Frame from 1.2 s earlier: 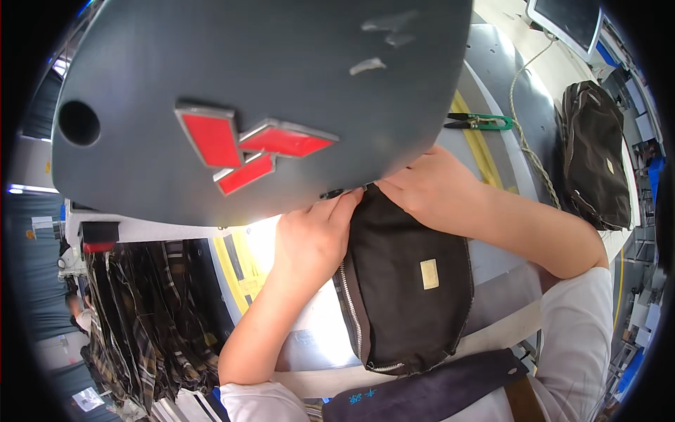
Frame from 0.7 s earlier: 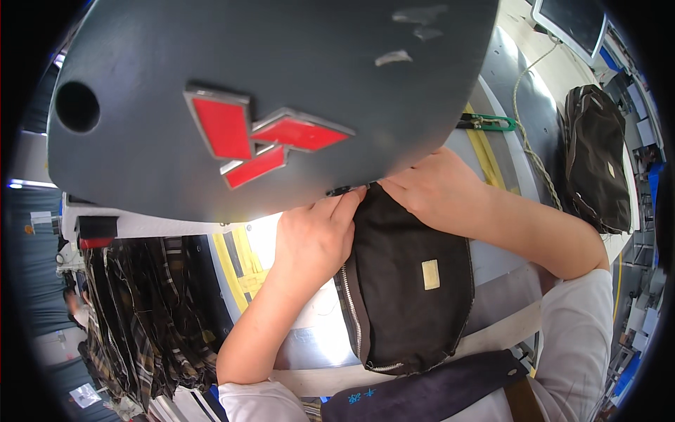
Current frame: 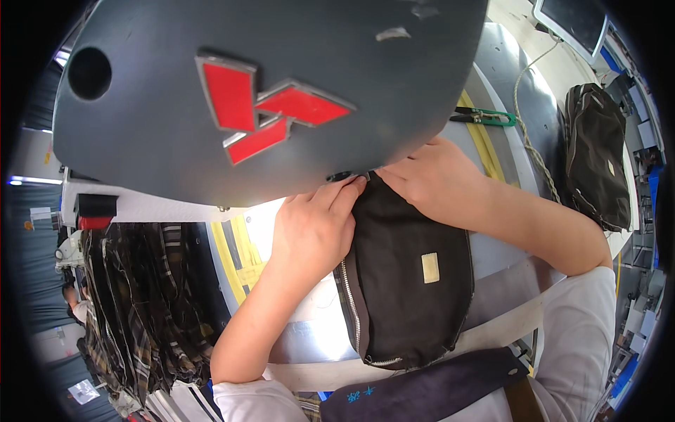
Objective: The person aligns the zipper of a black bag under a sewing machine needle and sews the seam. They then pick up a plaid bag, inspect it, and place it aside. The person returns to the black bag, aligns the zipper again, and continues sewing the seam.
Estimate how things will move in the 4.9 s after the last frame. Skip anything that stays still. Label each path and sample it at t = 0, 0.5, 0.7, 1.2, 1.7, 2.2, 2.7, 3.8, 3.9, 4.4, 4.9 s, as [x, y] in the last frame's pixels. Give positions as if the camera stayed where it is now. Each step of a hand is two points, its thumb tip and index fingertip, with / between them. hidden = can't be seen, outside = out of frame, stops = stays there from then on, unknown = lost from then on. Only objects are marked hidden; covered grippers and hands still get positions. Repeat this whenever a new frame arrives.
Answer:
black zippered bag with gold label: [406, 274] [405, 264] [405, 264] [406, 273] [405, 271] [404, 266] [403, 265] [418, 325] [417, 326] [416, 326] [414, 335]
green thread snips: [483, 117] [483, 117] [483, 117] [483, 117] [483, 117] [483, 117] [483, 117] [483, 117] [496, 118] [417, 218] [417, 201]
left hand: [340, 205]/[358, 184] [337, 193]/[353, 172] [338, 192]/[355, 170] [339, 204]/[355, 184] [338, 203]/[354, 180] [338, 194]/[353, 176] [339, 192]/[356, 173] [377, 283]/[375, 264] [378, 283]/[378, 262] [378, 282]/[378, 264] [386, 284]/[391, 270]
right hand: [403, 183]/[399, 175] [398, 168]/[395, 161] [400, 169]/[395, 160] [404, 187]/[396, 174] [403, 183]/[399, 173] [402, 175]/[397, 162] [403, 174]/[397, 162] [481, 140]/[472, 114] [497, 129]/[491, 109] [419, 225]/[426, 207] [409, 211]/[421, 195]

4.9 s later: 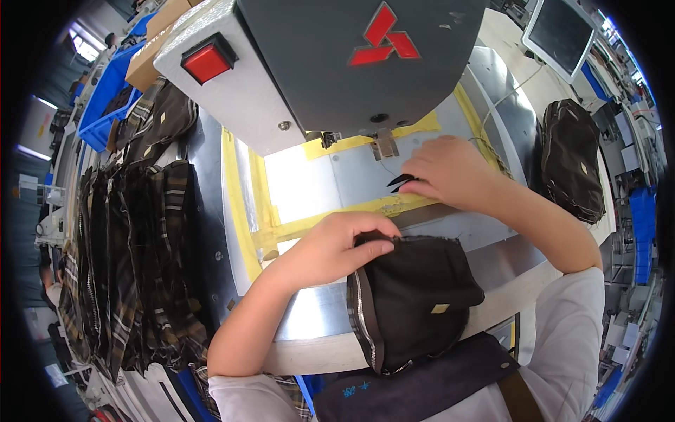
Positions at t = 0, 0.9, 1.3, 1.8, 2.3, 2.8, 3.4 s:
black zippered bag with gold label: [413, 302] [368, 294] [371, 291] [371, 289] [378, 292] stops
green thread snips: [416, 180] [433, 161] stops
left hand: [387, 251]/[391, 240] [372, 239]/[383, 203] [370, 240]/[369, 216] [372, 237]/[366, 219] [364, 243]/[373, 237] [366, 237]/[378, 221] [373, 234]/[367, 224]
right hand: [408, 189]/[418, 177] [390, 223]/[396, 236] [397, 222]/[396, 228] [393, 224]/[396, 224] [403, 249]/[407, 247] [402, 245]/[407, 237] [389, 215]/[388, 213]

